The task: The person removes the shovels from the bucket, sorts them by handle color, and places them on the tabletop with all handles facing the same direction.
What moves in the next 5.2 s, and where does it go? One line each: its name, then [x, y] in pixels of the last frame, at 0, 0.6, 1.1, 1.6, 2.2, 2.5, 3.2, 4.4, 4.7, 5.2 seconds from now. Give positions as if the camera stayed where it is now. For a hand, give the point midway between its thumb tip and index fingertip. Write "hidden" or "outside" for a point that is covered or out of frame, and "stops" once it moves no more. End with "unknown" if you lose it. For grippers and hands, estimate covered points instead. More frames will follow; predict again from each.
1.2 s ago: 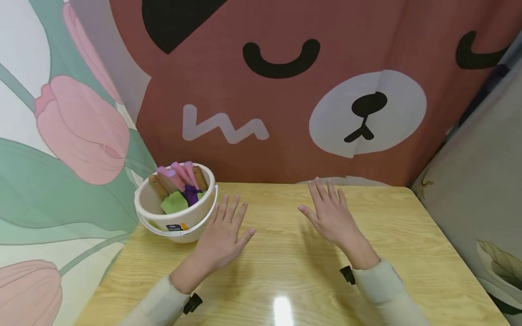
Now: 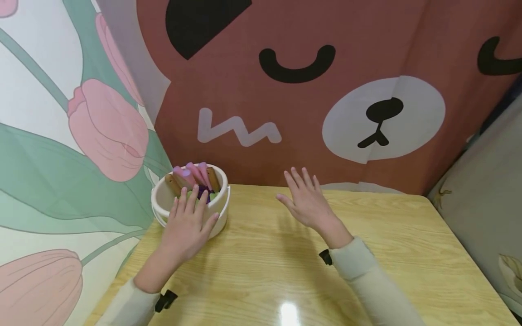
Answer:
white plastic bucket: [193, 204] [193, 204] [193, 204] [193, 204] [193, 204] [193, 204] [191, 203] [208, 205] [212, 206] [223, 207]
green shovel with wooden handle: [214, 186] [214, 186] [214, 186] [214, 186] [214, 186] [214, 186] [211, 186] [229, 188] [234, 189] [245, 192]
purple shovel with pink handle: [207, 184] [207, 184] [207, 184] [207, 184] [207, 184] [207, 184] [205, 185] [223, 186] [227, 188] [238, 190]
left hand: [214, 203] [196, 200] [184, 196] [175, 194] [170, 191] [170, 191] [170, 189] [187, 191] [192, 192] [203, 193]

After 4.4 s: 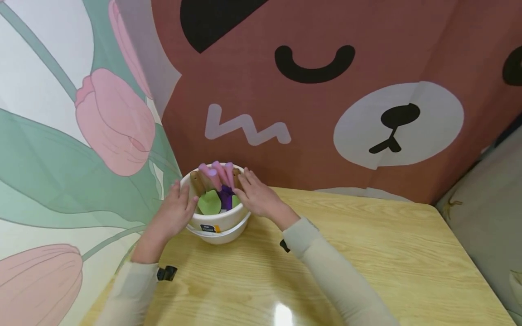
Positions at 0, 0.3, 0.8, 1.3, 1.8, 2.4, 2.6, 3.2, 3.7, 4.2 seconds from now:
white plastic bucket: [216, 206] [221, 207] [232, 210] [247, 212] [260, 216] [273, 219] [276, 221] [290, 222] [298, 223] [303, 225]
green shovel with wooden handle: [237, 188] [242, 190] [254, 194] [268, 199] [281, 205] [294, 210] [298, 211] [311, 214] [318, 217] [322, 218]
purple shovel with pink handle: [230, 187] [235, 188] [246, 191] [262, 194] [276, 200] [289, 204] [293, 205] [307, 208] [317, 211] [323, 211]
left hand: [193, 190] [198, 191] [209, 192] [225, 196] [238, 199] [250, 203] [254, 204] [267, 205] [276, 207] [281, 207]

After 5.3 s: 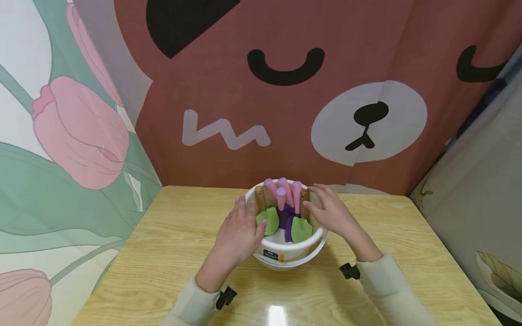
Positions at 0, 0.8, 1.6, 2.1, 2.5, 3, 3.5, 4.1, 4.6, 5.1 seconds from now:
green shovel with wooden handle: [303, 217] [304, 218] [303, 217] [305, 209] [311, 202] [315, 192] [329, 187] [348, 182] [354, 184] [355, 186]
right hand: [309, 195] [306, 197] [306, 199] [309, 192] [317, 181] [338, 165] [362, 162] [391, 163] [394, 169] [392, 174]

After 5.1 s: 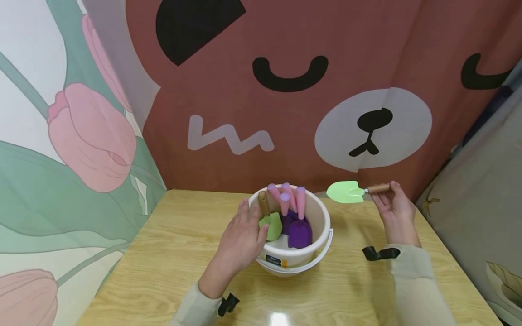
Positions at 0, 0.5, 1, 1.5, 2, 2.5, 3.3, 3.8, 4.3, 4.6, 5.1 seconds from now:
green shovel with wooden handle: [359, 191] [362, 200] [364, 202] [358, 208] [354, 207] [350, 205] [348, 206] [340, 208] stops
right hand: [396, 180] [393, 190] [387, 194] [379, 201] [374, 202] [372, 203] [376, 205] [379, 198] [367, 182] [358, 177] [347, 172]

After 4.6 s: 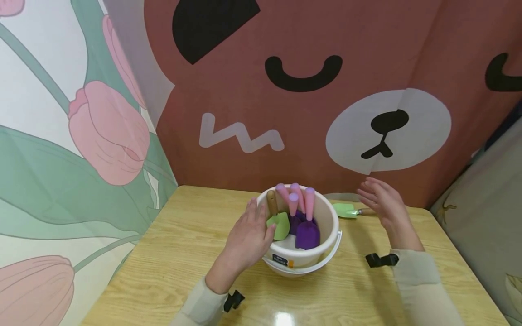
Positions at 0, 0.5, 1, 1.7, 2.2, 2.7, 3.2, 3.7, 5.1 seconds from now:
right hand: [369, 179] [358, 174] [347, 173] [332, 175] [323, 178] [318, 182] [313, 187] stops

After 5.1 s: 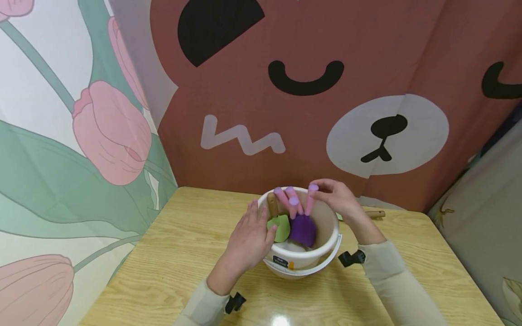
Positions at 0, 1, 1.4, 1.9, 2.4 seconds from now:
purple shovel with pink handle: [308, 216] [317, 197] [324, 191] [333, 185] [345, 183]
right hand: [313, 189] [326, 167] [338, 160] [357, 152] [374, 149]

